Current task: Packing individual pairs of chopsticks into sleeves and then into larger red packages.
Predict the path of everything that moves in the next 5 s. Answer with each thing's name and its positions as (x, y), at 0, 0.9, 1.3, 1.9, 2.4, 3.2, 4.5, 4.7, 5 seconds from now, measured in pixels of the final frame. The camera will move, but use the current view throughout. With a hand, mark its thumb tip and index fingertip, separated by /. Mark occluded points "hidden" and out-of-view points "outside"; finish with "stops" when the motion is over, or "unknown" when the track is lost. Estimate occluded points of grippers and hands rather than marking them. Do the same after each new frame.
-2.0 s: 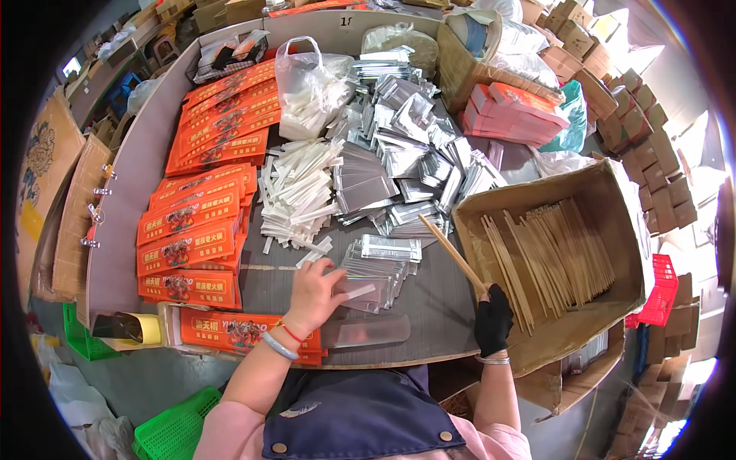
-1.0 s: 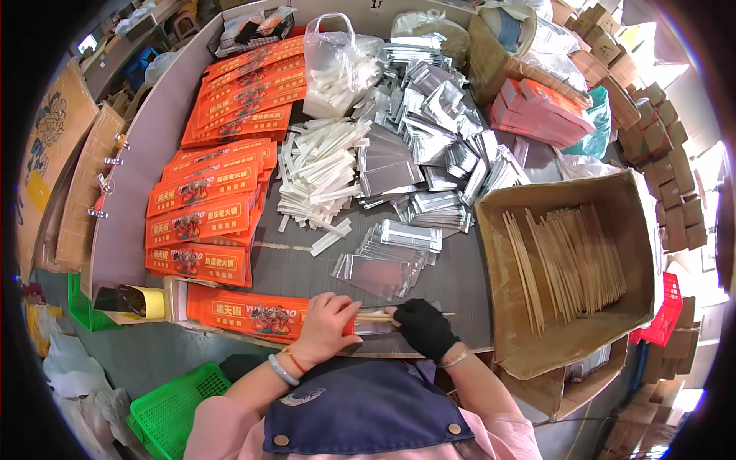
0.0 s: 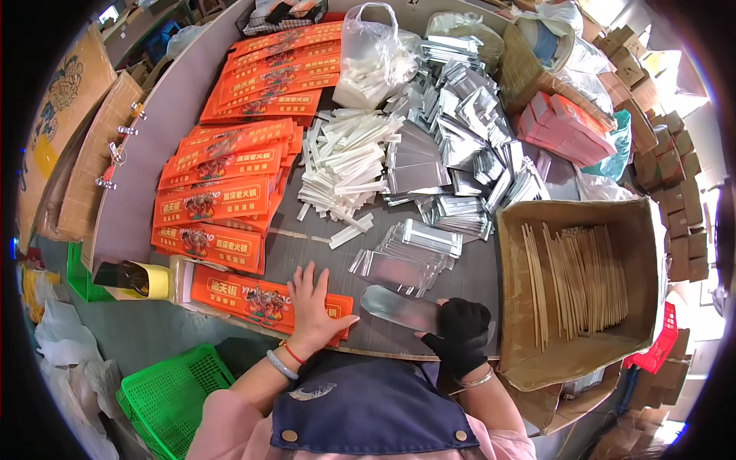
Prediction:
flat metal guide scoop: (403, 310) (393, 320) (393, 320) (393, 320) (393, 320) (413, 299) (397, 319) stops
pair of wooden chopsticks: hidden (533, 269) (531, 267) (535, 261) (396, 317) hidden hidden hidden hidden
red printed chopstick sleeve: (265, 301) (265, 301) (265, 301) (269, 301) (274, 303) (224, 196) stops
white wrapped toothpick: hidden (353, 224) (393, 274) (378, 322) hidden hidden hidden hidden hidden
white wrapped toothpick: hidden hidden hidden hidden hidden hidden (393, 244) (388, 253) (376, 294)
small silver foil packet: hidden (382, 272) (390, 279) (384, 317) (384, 319) hidden hidden hidden hidden
left hand: (355, 317)/(327, 270) (346, 242)/(345, 241) (381, 277)/(384, 259) (355, 327)/(357, 300) (359, 335)/(363, 299) (326, 275)/(316, 243) (375, 249)/(377, 245) (368, 256)/(370, 253) (366, 280)/(378, 264)
right hand: (421, 334)/(441, 305) (530, 312)/(536, 312) (538, 309)/(541, 308) (540, 308)/(546, 305) (416, 326)/(409, 316) (424, 328)/(447, 301) (565, 281)/(579, 285) (556, 284)/(571, 287) (539, 287)/(553, 291)

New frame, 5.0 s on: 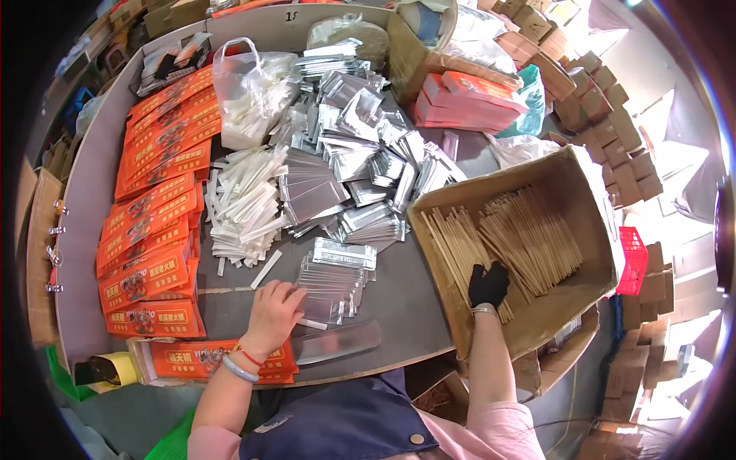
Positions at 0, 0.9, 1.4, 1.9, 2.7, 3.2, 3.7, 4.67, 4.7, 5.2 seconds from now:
flat metal guide scoop: (339, 343) (339, 343) (339, 343) (339, 343) (341, 338) (313, 348) (350, 341) stops
pair of wooden chopsticks: hidden hidden hidden hidden hidden hidden hidden (419, 264) (421, 262) (458, 410)
red printed chopstick sleeve: (219, 359) (219, 359) (221, 358) (230, 358) (145, 255) stops
white wrapped toothpick: (312, 324) (311, 307) hidden hidden hidden hidden hidden hidden hidden hidden
white wrapped toothpick: (266, 269) (266, 269) (266, 269) (266, 269) (266, 269) (266, 269) (285, 294) (328, 341) (326, 344) (323, 337)
small silver foil packet: (319, 310) (321, 306) (330, 346) hidden hidden hidden hidden hidden hidden hidden
small silver foil packet: hidden hidden hidden hidden hidden hidden (326, 303) (331, 343) stops
left hand: (299, 313)/(303, 295) (301, 320)/(297, 304) (301, 367)/(293, 335) (314, 354)/(314, 324) (301, 351)/(258, 317) (290, 336)/(261, 303) (289, 297)/(287, 295) (317, 348)/(309, 336) (316, 351)/(309, 339) (324, 342)/(321, 329)
right hand: (479, 264)/(496, 263) (462, 296)/(467, 288) (397, 341)/(388, 326) (326, 356)/(327, 332) (365, 355)/(369, 323) (329, 354)/(331, 321) (470, 307)/(477, 300) (443, 319)/(437, 313) (443, 321)/(437, 316) (471, 433)/(472, 429)

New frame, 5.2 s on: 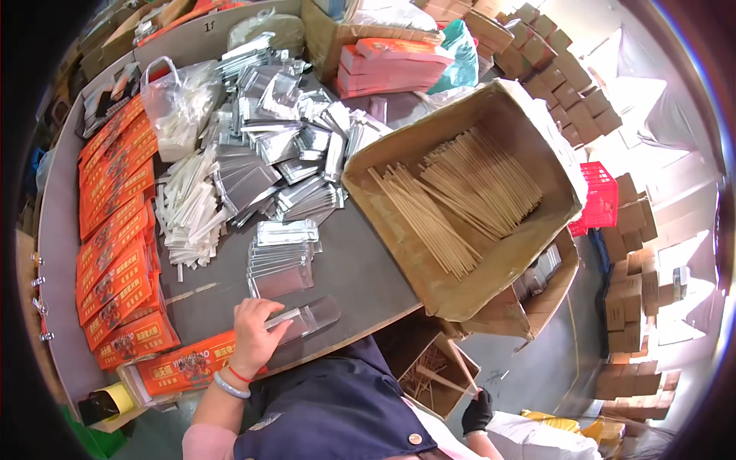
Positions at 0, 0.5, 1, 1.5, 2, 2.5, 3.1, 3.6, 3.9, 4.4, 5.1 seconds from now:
pair of wooden chopsticks: (451, 370) (489, 152) (474, 163) (463, 166) (449, 177) (439, 183) (369, 282) (412, 312) (430, 173) (363, 228) (297, 323)
small silver foil packet: (292, 324) (290, 324) (289, 328) (289, 330) (290, 328) (291, 328) (294, 322) (292, 322) (288, 327) (288, 327) (279, 333)
left hand: (288, 324)/(280, 311) (278, 328)/(271, 321) (274, 326)/(269, 320) (271, 324)/(266, 319) (274, 322)/(269, 317) (275, 322)/(270, 318) (291, 322)/(287, 316) (280, 333)/(275, 327) (259, 338)/(254, 334) (261, 349)/(245, 333) (276, 357)/(257, 325)
right hand: (471, 391)/(471, 387) (485, 191)/(487, 192) (481, 195)/(482, 194) (479, 195)/(481, 193) (477, 197)/(482, 198) (472, 203)/(475, 198) (444, 291)/(448, 277) (432, 341)/(438, 335) (436, 221)/(445, 212) (411, 250)/(409, 243) (306, 329)/(300, 317)

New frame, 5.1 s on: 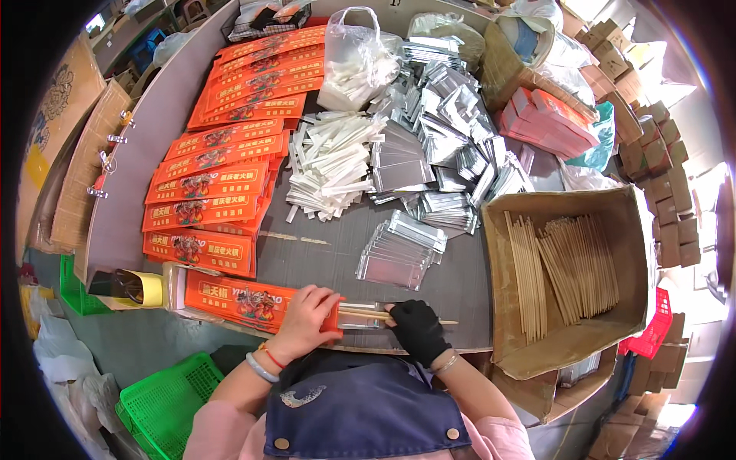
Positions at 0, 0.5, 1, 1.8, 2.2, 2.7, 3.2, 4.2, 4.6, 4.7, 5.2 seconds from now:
flat metal guide scoop: (366, 319) (366, 319) (401, 285) (388, 301) (362, 316) (386, 307) (386, 307) (386, 307) (386, 307) (411, 301) (396, 280)
pair of wooden chopsticks: hidden hidden hidden hidden hidden hidden (511, 258) (384, 316) hidden hidden hidden
red printed chopstick sleeve: (258, 305) (273, 304) (206, 249) (216, 155) stops
red printed chopstick sleeve: hidden hidden (258, 299) (258, 299) (258, 299) (258, 299) (258, 299) (257, 302) (267, 303) (269, 303) (203, 195)
left hand: (341, 334)/(342, 298) (353, 327)/(365, 294) (270, 212)/(278, 202) (336, 309)/(318, 276) (334, 312)/(312, 273) (338, 203)/(338, 196) (324, 245)/(324, 243) (340, 333)/(338, 296) (357, 326)/(358, 291) (356, 328)/(360, 292) (302, 267)/(295, 239)
right hand: (382, 323)/(382, 310) (365, 324)/(374, 300) (420, 317)/(442, 287) (407, 327)/(425, 296) (366, 336)/(378, 304) (512, 300)/(525, 296) (514, 309)/(519, 306) (429, 321)/(424, 312) (364, 327)/(370, 301) (365, 330)/(374, 295) (416, 315)/(436, 282)

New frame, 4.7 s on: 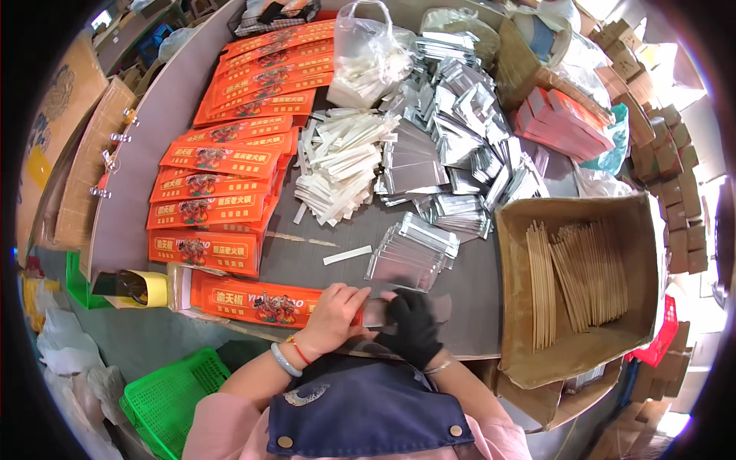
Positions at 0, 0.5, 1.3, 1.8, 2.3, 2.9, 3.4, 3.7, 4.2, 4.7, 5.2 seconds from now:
flat metal guide scoop: (423, 310) (409, 289) (402, 315) (402, 315) (402, 315) (402, 315) (389, 307) (423, 285) (442, 312) stops
pair of wooden chopsticks: hidden hidden hidden (525, 271) (525, 271) (401, 307) hidden hidden hidden hidden hidden
red printed chopstick sleeve: (276, 306) (209, 193) (209, 193) (209, 193) (209, 193) (209, 193) (209, 193) (209, 193) hidden hidden hidden
red printed chopstick sleeve: hidden (268, 304) (268, 304) (268, 304) (270, 302) (271, 305) (277, 308) (221, 238) (214, 166) (236, 86) (238, 126)
pile of filled red sleeves: (215, 195) (215, 195) (215, 195) (215, 195) (215, 195) (215, 195) (215, 195) (215, 195) (223, 174) (235, 105) (239, 132)
stack of empty red sleeves: (572, 112) (572, 112) (572, 112) (572, 112) (572, 112) (572, 112) (572, 112) (572, 112) (572, 112) (575, 119) (596, 123)
white wrapped toothpick: (347, 254) (347, 254) (347, 254) (401, 270) (384, 313) hidden hidden hidden hidden hidden hidden
small silver foil packet: hidden hidden (395, 273) (402, 276) (391, 315) (390, 309) hidden hidden hidden hidden hidden
left hand: (364, 331)/(370, 296) (311, 269)/(304, 242) (335, 270)/(330, 255) (379, 278)/(384, 263) (369, 321)/(369, 302) (355, 333)/(360, 295) (367, 325)/(377, 313) (301, 259)/(303, 250) (241, 237)/(216, 171) (260, 131)/(248, 85) (278, 148)/(270, 115)
right hand: (373, 334)/(384, 299) (426, 321)/(449, 289) (482, 303)/(500, 292) (528, 313)/(536, 311) (525, 315)/(531, 310) (431, 315)/(433, 301) (392, 331)/(404, 298) (435, 319)/(457, 293) (523, 211)/(536, 199) (566, 116)/(559, 123) (598, 143)/(590, 134)

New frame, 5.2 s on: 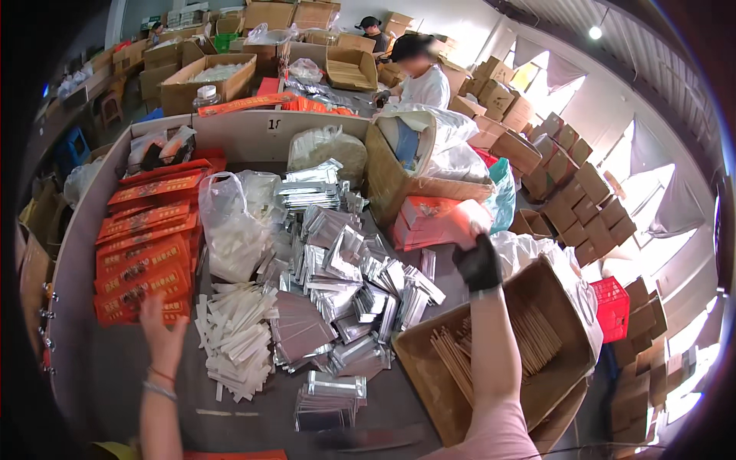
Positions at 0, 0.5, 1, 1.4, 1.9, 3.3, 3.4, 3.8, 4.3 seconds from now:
flat metal guide scoop: (370, 438) (370, 438) (370, 438) (370, 438) (370, 438) (370, 438) (370, 438) (346, 437) (325, 458)
stack of empty red sleeves: (467, 222) (325, 437) (342, 439) (324, 417) (316, 415) outside outside outside outside
left hand: (179, 326)/(163, 297) (329, 440)/(330, 422) (335, 444)/(337, 427) (328, 432)/(326, 412) (287, 427)/(303, 404) outside/(258, 454) outside/(258, 445) outside/(253, 442) (289, 459)/(249, 433)
right hand: (474, 234)/(465, 228) (374, 454)/(372, 430) (381, 456)/(382, 453) outside outside (306, 458)/(305, 433) outside/(304, 440) (368, 446)/(368, 421) outside/(353, 440)

